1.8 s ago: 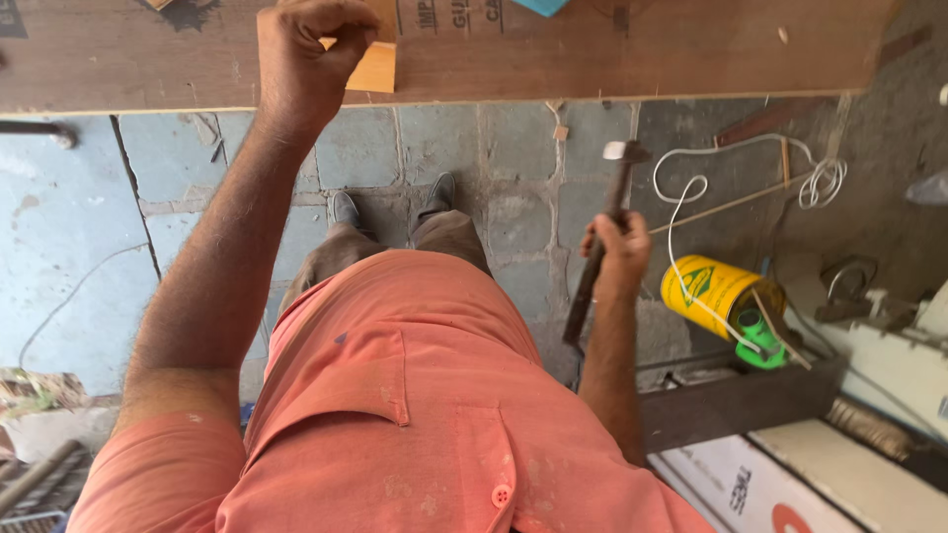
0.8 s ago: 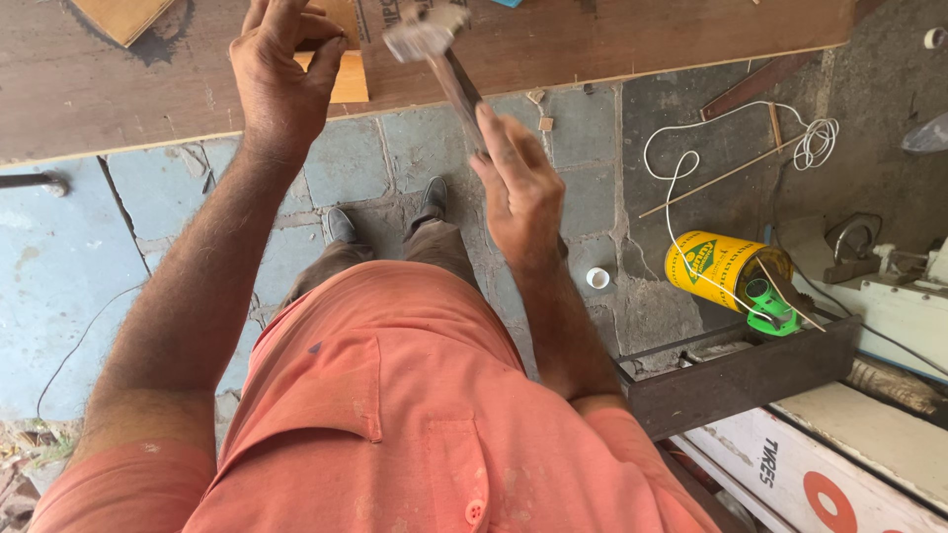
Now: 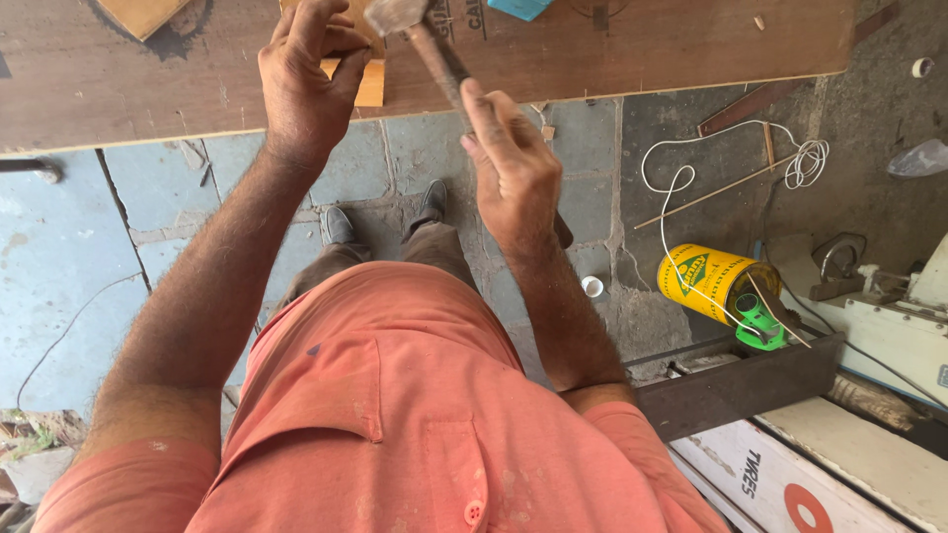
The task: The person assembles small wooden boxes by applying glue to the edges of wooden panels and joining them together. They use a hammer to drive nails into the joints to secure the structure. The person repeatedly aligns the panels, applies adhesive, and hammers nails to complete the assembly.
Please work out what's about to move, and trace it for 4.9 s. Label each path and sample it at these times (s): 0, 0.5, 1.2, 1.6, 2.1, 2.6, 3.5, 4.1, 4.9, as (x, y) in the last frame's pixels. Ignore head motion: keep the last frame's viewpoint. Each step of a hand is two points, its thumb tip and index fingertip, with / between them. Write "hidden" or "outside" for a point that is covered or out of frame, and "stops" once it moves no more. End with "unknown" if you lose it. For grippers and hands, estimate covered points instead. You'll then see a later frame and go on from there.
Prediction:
hammer with wooden handle: (459, 92) (463, 106) (469, 107) (462, 107) (466, 108) (475, 101) (463, 102) (482, 97) (458, 99)
left hand: (364, 45)/(352, 5) (357, 48)/outside (321, 76)/(316, 36) (312, 59)/(312, 32) (340, 57)/(346, 40) (350, 60)/(346, 42) stops
right hand: (463, 132)/(472, 88) (459, 137)/(460, 88) (461, 134)/(458, 80) (459, 139)/(454, 84) (464, 144)/(462, 89) (469, 140)/(476, 94) (469, 134)/(468, 98) (481, 143)/(488, 103) (468, 132)/(461, 94)

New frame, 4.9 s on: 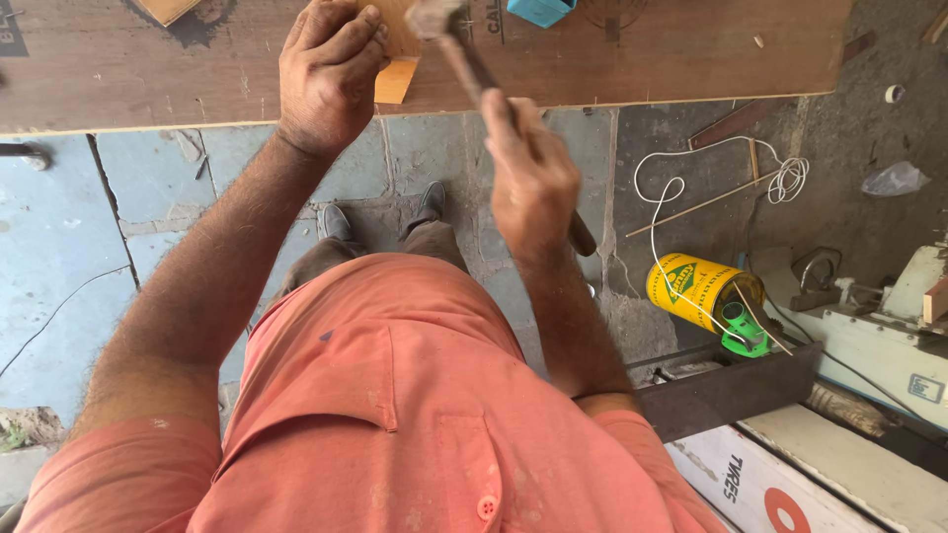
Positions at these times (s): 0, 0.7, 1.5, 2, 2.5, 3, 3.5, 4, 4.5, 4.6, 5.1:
hammer with wooden handle: (489, 101) (484, 105) (519, 70) stops
L-shaped wooden panel assembly: (393, 38) (393, 38) (393, 38) (383, 31) (387, 30) (391, 37) (404, 31) (414, 30) stops
left hand: (379, 50)/(381, 37) (374, 51)/(385, 33) (369, 68)/outside (356, 77)/(335, 10) (357, 73)/(329, 0) (356, 77)/(351, 38) (371, 69)/(373, 52) (334, 64)/(350, 25) (245, 126)/(237, 93) (245, 119)/(236, 88) (242, 92)/(241, 72)
right hand: (495, 133)/(496, 95) (487, 142)/(489, 95) (492, 59)/(502, 23) (417, 79)/(429, 21) (423, 77)/(427, 40) (423, 78)/(425, 45) (440, 75)/(439, 45) (596, 8)/outside outside outside outside

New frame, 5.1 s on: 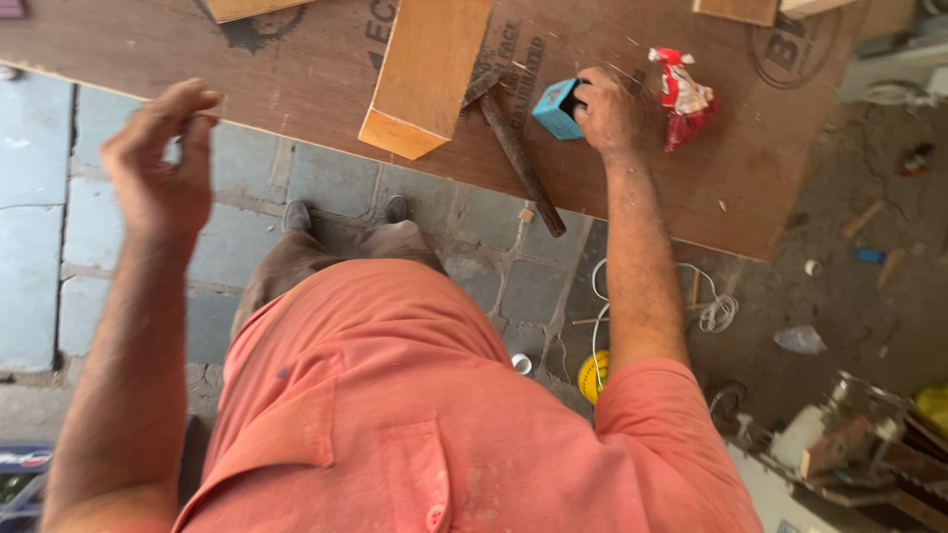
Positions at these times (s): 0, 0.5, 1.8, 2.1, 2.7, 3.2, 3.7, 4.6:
hammer with wooden handle: (511, 145) (511, 145) (484, 139) (479, 160) (502, 212) (425, 195) (429, 198) (438, 195)
left hand: (202, 109)/(207, 92) (164, 103)/(167, 78) (321, 108)/(321, 101) (331, 109)/(334, 102) (337, 109)/(342, 112) (354, 114)/(348, 76) (354, 111)/(346, 76) (347, 113)/(351, 105)
right hand: (580, 107)/(576, 94) (580, 110)/(580, 99) (481, 161)/(507, 131) (473, 177)/(486, 161) (486, 234)/(503, 211) (424, 208)/(427, 175) (424, 212)/(419, 170) (438, 211)/(443, 165)

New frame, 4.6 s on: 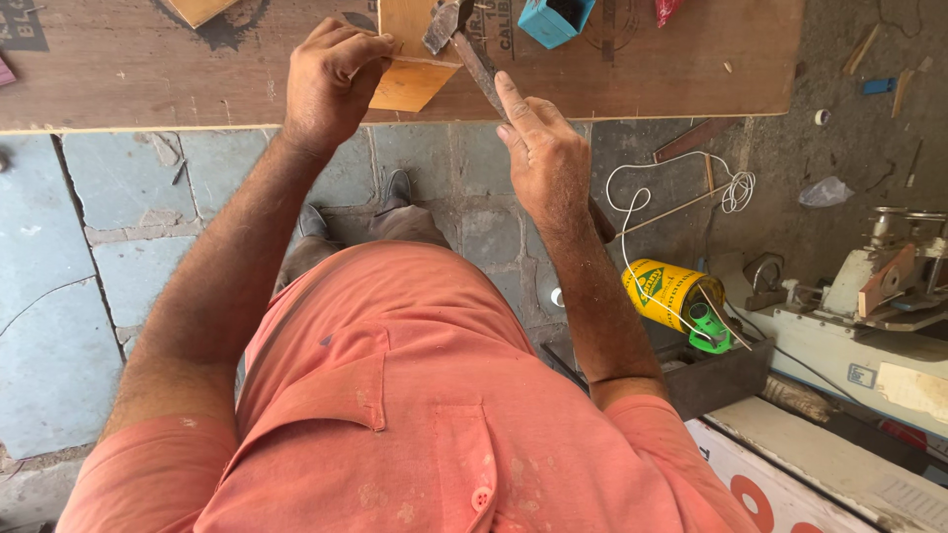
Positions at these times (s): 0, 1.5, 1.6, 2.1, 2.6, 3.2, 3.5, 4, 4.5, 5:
hammer with wooden handle: (504, 107) (494, 106) (510, 103) (506, 100) (502, 106) (489, 111) (477, 114) (481, 94) (565, 133) (585, 142)
L-shaped wooden panel assembly: (415, 38) (415, 38) (415, 38) (415, 38) (412, 34) (417, 33) (424, 28) (415, 33) (469, 36) (469, 36)
left hand: (386, 57)/(391, 45) (393, 58)/(389, 60) (390, 54)/(388, 57) (391, 82)/(369, 16) (403, 85)/(409, 63) (406, 85)/(406, 66) (408, 86)/(407, 67) (406, 80)/(408, 57) (394, 127)/(382, 53) (411, 163)/(408, 123)
right hand: (498, 132)/(501, 76) (495, 139)/(490, 88) (506, 129)/(519, 76) (504, 141)/(521, 93) (490, 134)/(506, 89) (483, 138)/(491, 85) (470, 141)/(469, 90) (480, 125)/(485, 76) (552, 161)/(574, 114) (579, 137)/(587, 104)

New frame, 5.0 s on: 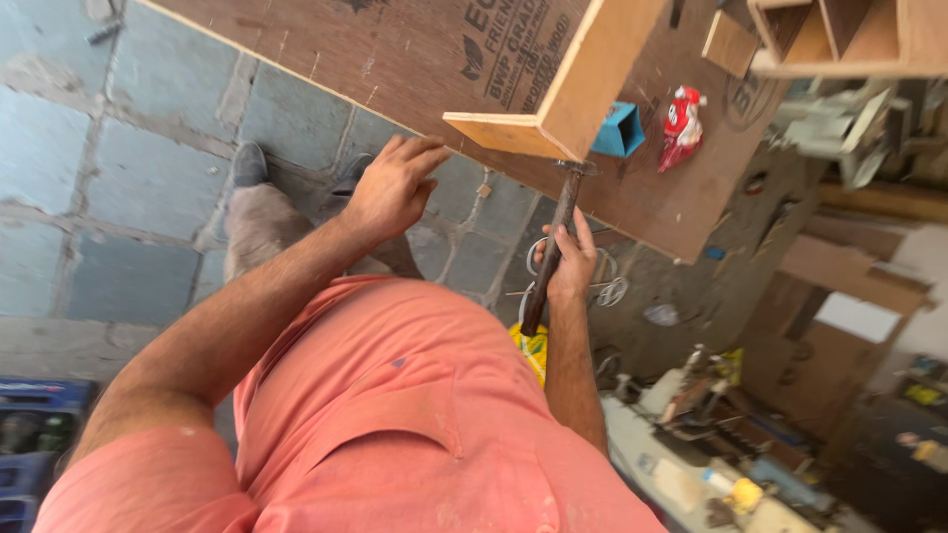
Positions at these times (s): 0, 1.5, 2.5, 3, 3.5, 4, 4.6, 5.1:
hammer with wooden handle: (560, 234) (549, 186) (549, 186) (549, 186) (528, 195) (555, 247) (595, 246) (580, 241)
left hand: (427, 189)/(445, 155) (495, 94)/(518, 83) (563, 201)/(585, 192) (569, 246)/(586, 248) (539, 157)/(549, 160) (532, 150)/(545, 158) (548, 155)/(572, 143) (537, 152)/(570, 133)
right hand: (560, 229)/(573, 205) (602, 149)/(599, 145) (631, 223)/(629, 227) (555, 245)/(541, 236) (524, 219)/(529, 209) (535, 273)/(551, 260) (571, 281)/(617, 260) (567, 271)/(609, 248)

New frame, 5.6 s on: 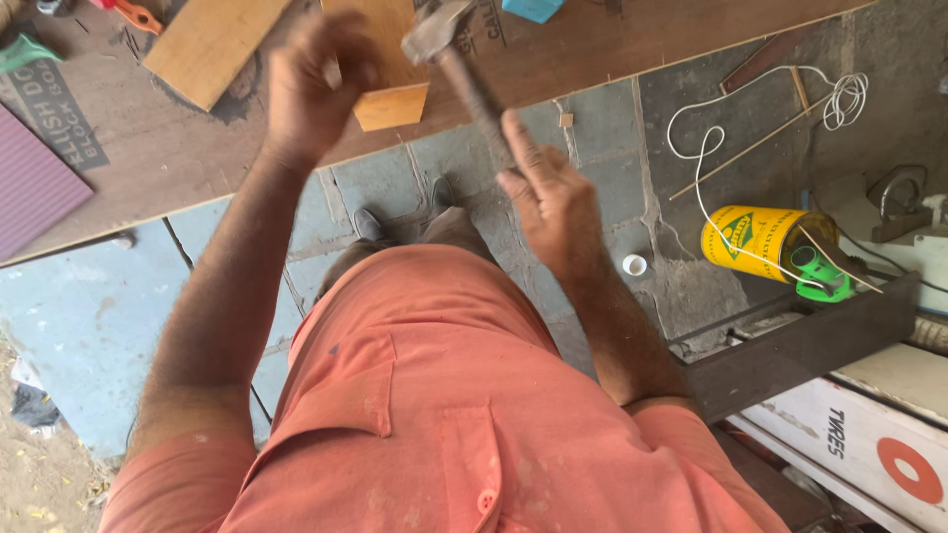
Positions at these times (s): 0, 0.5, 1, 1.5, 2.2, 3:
hammer with wooden handle: (489, 121) (475, 124) (497, 127) (461, 133) (467, 129) (506, 64)
L-shaped wooden panel assembly: (382, 47) (381, 41) (386, 38) (384, 37) (390, 41) (406, 3)
left hand: (369, 66)/(367, 21) (378, 32)/outside (376, 36)/(360, 12) (382, 36)/(364, 13) (385, 38)/(366, 11) (414, 67)/(395, 11)
right hand: (500, 177)/(513, 116) (494, 175)/(504, 113) (494, 182)/(513, 125) (476, 185)/(480, 129) (485, 178)/(490, 124) (498, 79)/(501, 38)

